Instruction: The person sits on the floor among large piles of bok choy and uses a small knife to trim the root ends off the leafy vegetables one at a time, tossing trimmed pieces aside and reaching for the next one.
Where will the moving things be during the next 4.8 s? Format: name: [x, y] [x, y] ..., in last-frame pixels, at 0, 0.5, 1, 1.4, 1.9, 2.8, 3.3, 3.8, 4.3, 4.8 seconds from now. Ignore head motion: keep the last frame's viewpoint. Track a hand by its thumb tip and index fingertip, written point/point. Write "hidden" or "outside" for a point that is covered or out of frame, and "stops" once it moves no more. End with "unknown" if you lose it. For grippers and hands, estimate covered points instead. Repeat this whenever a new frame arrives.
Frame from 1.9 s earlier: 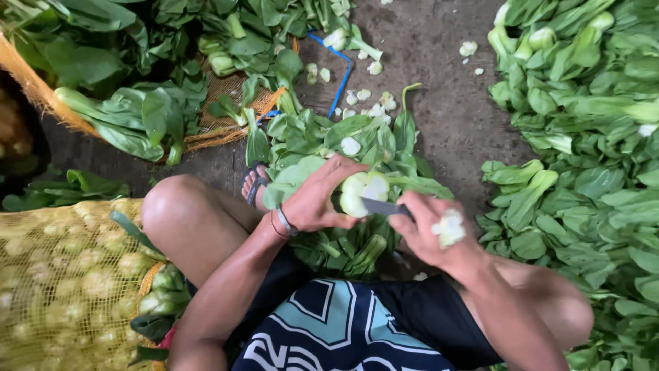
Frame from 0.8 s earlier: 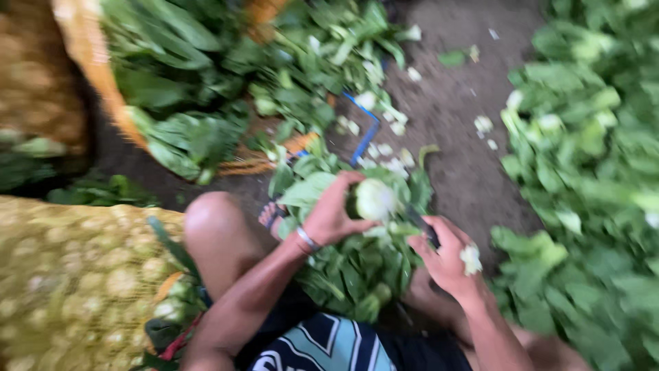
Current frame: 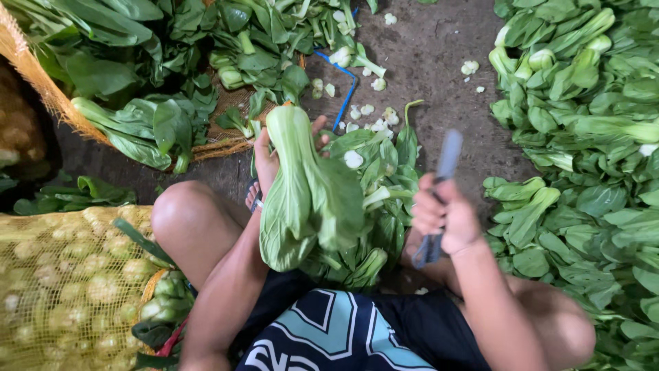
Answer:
small knife with dark handle: [441, 188] [383, 204] [446, 214] [499, 222] [569, 233] [440, 236] [441, 225] [414, 233] [406, 245] [441, 216]
bok choy head: [301, 185] [347, 217] [361, 249] [517, 222] hidden hidden hidden hidden hidden hidden
small bok choy head: hidden hidden hidden hidden hidden [379, 262] [390, 241] [390, 221] [387, 232] [382, 251]
left hand: [265, 126]/[307, 116] [352, 202]/[348, 181] [340, 190]/[336, 170] [344, 187]/[343, 171] [362, 198]/[358, 184] [380, 270]/[374, 254] [390, 247]/[392, 218] [398, 243]/[398, 203] [390, 260]/[393, 214] [385, 278]/[388, 232]
right hand: [435, 184]/[416, 188] [357, 215]/[373, 187] [400, 238]/[375, 232] [609, 230]/[563, 214] [563, 201]/[563, 188] [434, 242]/[435, 244] [435, 228]/[437, 222] [414, 237]/[424, 231] [406, 250]/[422, 237] [435, 224]/[443, 217]

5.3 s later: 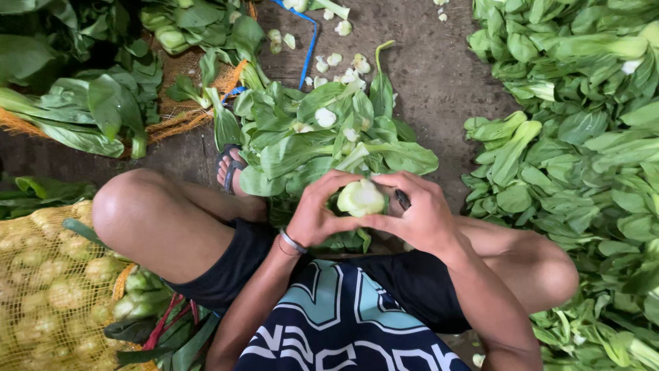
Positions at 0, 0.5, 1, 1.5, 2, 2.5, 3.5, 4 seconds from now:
small knife with dark handle: [402, 198] [391, 202] [367, 198] [357, 213] [365, 212] [406, 195] [390, 191] [401, 194]
small bok choy head: [360, 200] [341, 195] [342, 180] [340, 198] [339, 216] [356, 194] [350, 213] [367, 180]
left hand: [366, 225]/[362, 180] [344, 220]/[351, 178] [334, 198]/[344, 166] [338, 226]/[349, 188] [335, 245]/[350, 206] [360, 226]/[350, 183] [360, 209]/[362, 189] [369, 197]/[355, 163]
right hand: [363, 222]/[377, 177] [380, 216]/[374, 175] [367, 203]/[381, 185] [359, 219]/[377, 199] [365, 217]/[380, 199] [373, 218]/[381, 175] [375, 196]/[378, 171] [399, 200]/[412, 192]

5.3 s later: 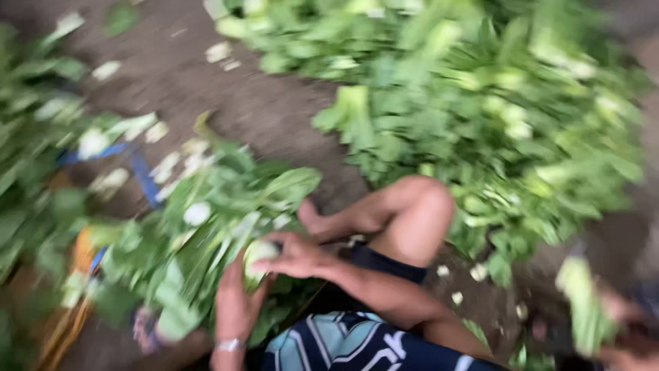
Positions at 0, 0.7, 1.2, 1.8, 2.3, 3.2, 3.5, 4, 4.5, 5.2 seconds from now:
small knife with dark handle: [274, 245] [328, 210] [258, 262] [244, 227] [234, 225] [238, 169] [228, 179] [185, 213] [187, 226] [180, 236]
small bok choy head: [259, 264] outside hidden hidden hidden hidden hidden hidden hidden hidden
large bok choy head: outside outside outside outside outside [172, 232] [175, 230] [127, 244] [128, 237] [133, 257]
left hand: [274, 277]/[243, 247] [152, 287]/[111, 293] outside outside outside [176, 250]/[188, 220] [197, 262]/[143, 205] [193, 236]/[142, 202] [202, 236]/[132, 208] [205, 237]/[136, 229]
right hand: [261, 261]/[260, 243] [321, 184]/[328, 183] [251, 263]/[248, 265] [240, 237]/[240, 240] [235, 234]/[233, 233] [236, 148]/[224, 161] [211, 234]/[204, 184] [183, 216]/[196, 190] [184, 238]/[200, 206] [173, 250]/[193, 212]

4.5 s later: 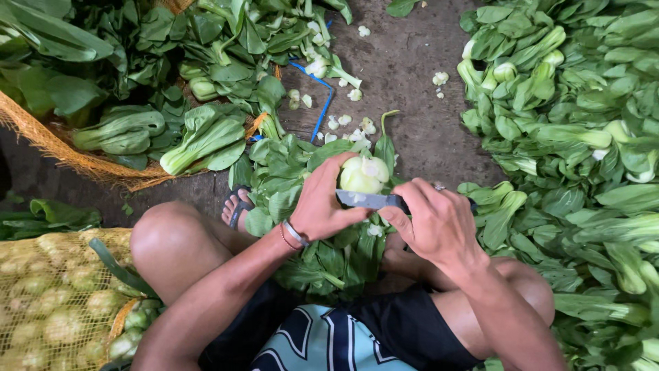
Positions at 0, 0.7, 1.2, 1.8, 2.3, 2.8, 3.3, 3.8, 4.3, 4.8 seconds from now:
small knife with dark handle: [383, 201] [382, 206] [437, 178] [424, 198] [420, 194] [407, 198] [407, 202] [375, 212] [382, 210] [403, 208]
large bok choy head: [362, 178] [356, 195] [349, 187] [363, 199] [354, 185] [363, 189] [344, 172] [356, 200] [357, 208] [354, 206]
left hand: [368, 211]/[353, 153] [368, 213]/[347, 170] [362, 210]/[348, 164] [375, 231]/[359, 168] [371, 218]/[348, 153] [365, 219]/[359, 166] [347, 204]/[351, 155] [360, 228]/[363, 187] [357, 232]/[366, 193] [358, 230]/[360, 186]
right hand: [380, 209]/[399, 195] [375, 213]/[401, 198] [428, 182]/[441, 169] [387, 212]/[397, 169] [377, 213]/[398, 184] [375, 204]/[386, 173] [383, 221]/[392, 181] [372, 220]/[394, 207] [378, 218]/[405, 207] [414, 202]/[386, 203]

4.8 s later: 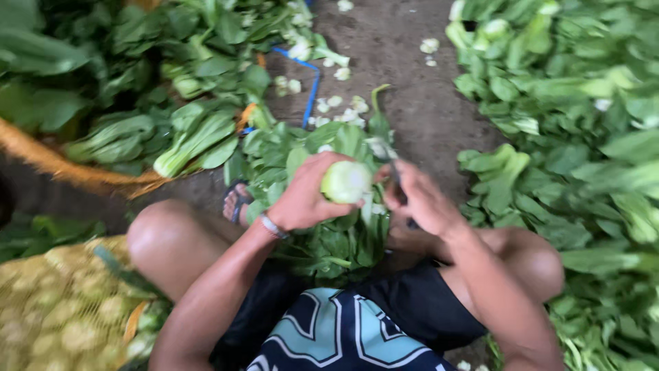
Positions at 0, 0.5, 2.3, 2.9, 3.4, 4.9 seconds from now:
small knife with dark handle: [396, 180] [362, 200] [528, 195] hidden hidden [365, 166]
large bok choy head: [347, 184] [308, 158] hidden hidden hidden hidden
plump bok choy head: [198, 142] [198, 142] [198, 142] [202, 143] [198, 136] [343, 147]
left hand: [354, 208]/[351, 163] [326, 163]/[307, 133] [143, 154]/[130, 146] [164, 153]/[188, 165] [170, 137]/[168, 158] [353, 181]/[330, 123]
right hand: [407, 172]/[379, 177] [356, 204]/[357, 211] [532, 183]/[520, 177] [365, 200]/[361, 200] [430, 136]/[422, 134] [372, 172]/[382, 150]

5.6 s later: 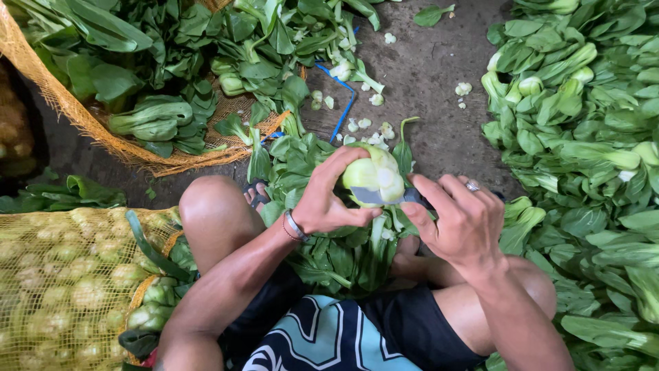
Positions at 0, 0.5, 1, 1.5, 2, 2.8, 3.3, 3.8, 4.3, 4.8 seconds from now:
small knife with dark handle: [402, 196] [419, 178] [439, 216] [442, 202] [440, 202] [397, 211] [580, 225] outside [505, 222] hidden
plump bok choy head: [373, 178] [377, 198] [386, 209] [387, 205] [368, 179] [358, 196] [360, 258] outside hidden hidden
left hand: [375, 213]/[369, 155] [368, 234]/[378, 171] [385, 242]/[381, 183] [384, 238]/[359, 190] [379, 210]/[348, 146] [362, 215]/[356, 176] [348, 193]/[330, 166] [368, 201]/[353, 164] [233, 95]/[205, 65] [157, 122]/[168, 138]
right hand: [401, 201]/[415, 179] [418, 187]/[432, 169] [396, 234]/[412, 183] [407, 213]/[419, 187] [411, 204]/[422, 180] [358, 235]/[386, 178] [375, 249]/[359, 241] outside [495, 216]/[477, 203] [486, 152]/[485, 149]

